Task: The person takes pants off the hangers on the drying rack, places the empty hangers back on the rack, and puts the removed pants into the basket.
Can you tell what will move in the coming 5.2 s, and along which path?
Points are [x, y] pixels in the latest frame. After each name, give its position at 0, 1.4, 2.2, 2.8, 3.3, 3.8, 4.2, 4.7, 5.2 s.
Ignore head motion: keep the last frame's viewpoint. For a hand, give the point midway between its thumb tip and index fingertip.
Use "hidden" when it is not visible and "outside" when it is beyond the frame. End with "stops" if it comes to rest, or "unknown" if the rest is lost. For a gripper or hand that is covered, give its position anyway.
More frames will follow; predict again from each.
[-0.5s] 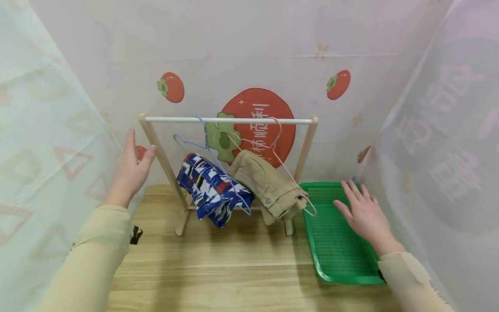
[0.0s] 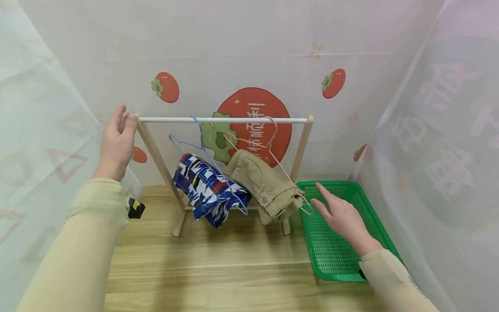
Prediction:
khaki pants: [264, 185] [261, 183] [262, 183] [261, 183] [264, 189] [269, 187] [273, 186] [277, 187] [280, 196]
pink hanger: [269, 154] [268, 154] [268, 154] [269, 154] [271, 153] [277, 150] [281, 148] [286, 148] [289, 155]
left hand: [122, 109] [135, 114] stops
right hand: [313, 194] [293, 197] [290, 198] [287, 199] [292, 198] [300, 198] [306, 195] [314, 198] [319, 206]

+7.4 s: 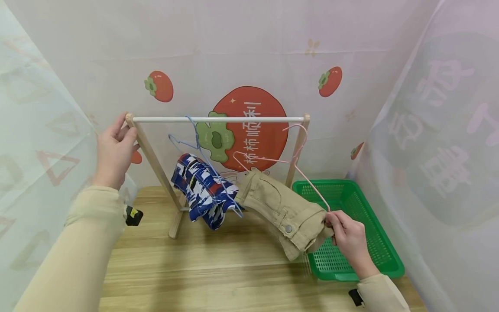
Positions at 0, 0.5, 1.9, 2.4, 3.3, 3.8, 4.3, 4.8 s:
khaki pants: [284, 210] [285, 211] [285, 212] [285, 212] [283, 203] [283, 201] [279, 198] [277, 195]
left hand: [125, 118] [135, 163] [254, 245] [276, 249] [300, 249] [305, 249] [304, 242] [299, 232]

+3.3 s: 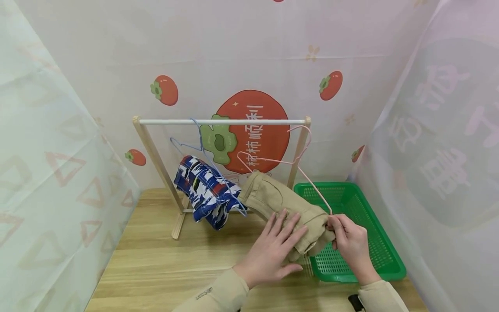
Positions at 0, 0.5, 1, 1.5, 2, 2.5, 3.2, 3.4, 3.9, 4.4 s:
khaki pants: [285, 204] [285, 202] [281, 198] [279, 196] [281, 194] [281, 196] [284, 203] [286, 204] [286, 206] [284, 208]
pink hanger: [293, 170] [297, 169] [297, 168] [297, 167] [296, 167] [291, 170] [289, 172] [290, 174] [288, 180] [296, 179]
left hand: [302, 249] [307, 250] [306, 242] [301, 233] [291, 220] [282, 217] [275, 218] [272, 216] [265, 206] [258, 206]
right hand: [326, 223] [324, 226] [321, 227] [320, 228] [320, 226] [318, 226] [319, 223] [322, 223] [329, 229] [336, 230]

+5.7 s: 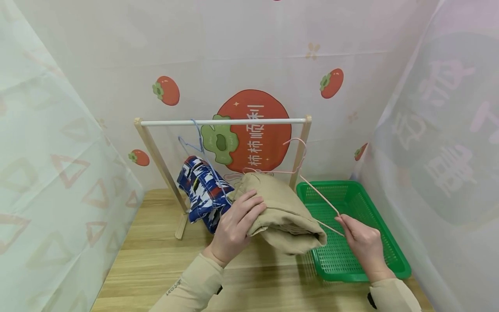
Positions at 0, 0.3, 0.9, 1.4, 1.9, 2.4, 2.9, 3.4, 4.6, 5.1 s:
khaki pants: [281, 214] [278, 218] [277, 222] [275, 235] [280, 236] stops
pink hanger: [296, 179] [296, 180] [301, 178] [298, 173] [297, 165] [295, 159] [290, 162] [291, 161] [295, 157] [293, 157]
right hand: [335, 222] [335, 222] [339, 218] [337, 214] [335, 205] [332, 199] [326, 199] [325, 201] [328, 201] [342, 202]

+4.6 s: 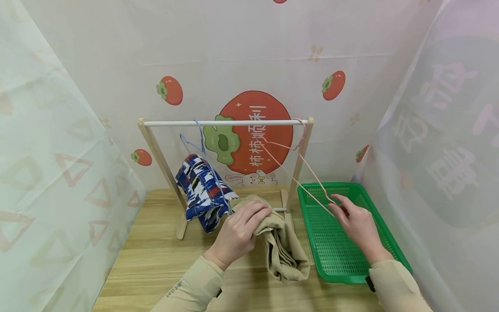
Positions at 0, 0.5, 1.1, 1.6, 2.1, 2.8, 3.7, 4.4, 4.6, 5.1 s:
khaki pants: [280, 238] [280, 236] [283, 233] [283, 230] [283, 226] [285, 222] [305, 221] [340, 227] [352, 221] [368, 205]
left hand: [259, 215] [258, 211] [259, 208] [257, 205] [257, 201] [262, 203] [276, 207] [302, 206] [312, 200] [329, 191]
right hand: [329, 203] [343, 204] [333, 217] [326, 223] [311, 229] [298, 226] [329, 206] [362, 199] [374, 191] [383, 175]

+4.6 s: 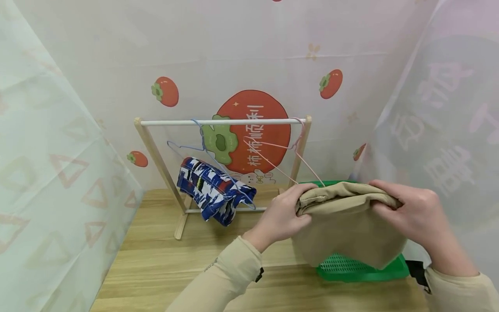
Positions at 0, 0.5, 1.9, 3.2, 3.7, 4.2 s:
khaki pants: [349, 224] [366, 206] [350, 231] [353, 219] [349, 213] [342, 214]
left hand: [310, 202] [328, 191] [315, 215] [317, 192] [317, 189] [314, 193]
right hand: [372, 194] [382, 176] [364, 212] [371, 200] [370, 194] [364, 196]

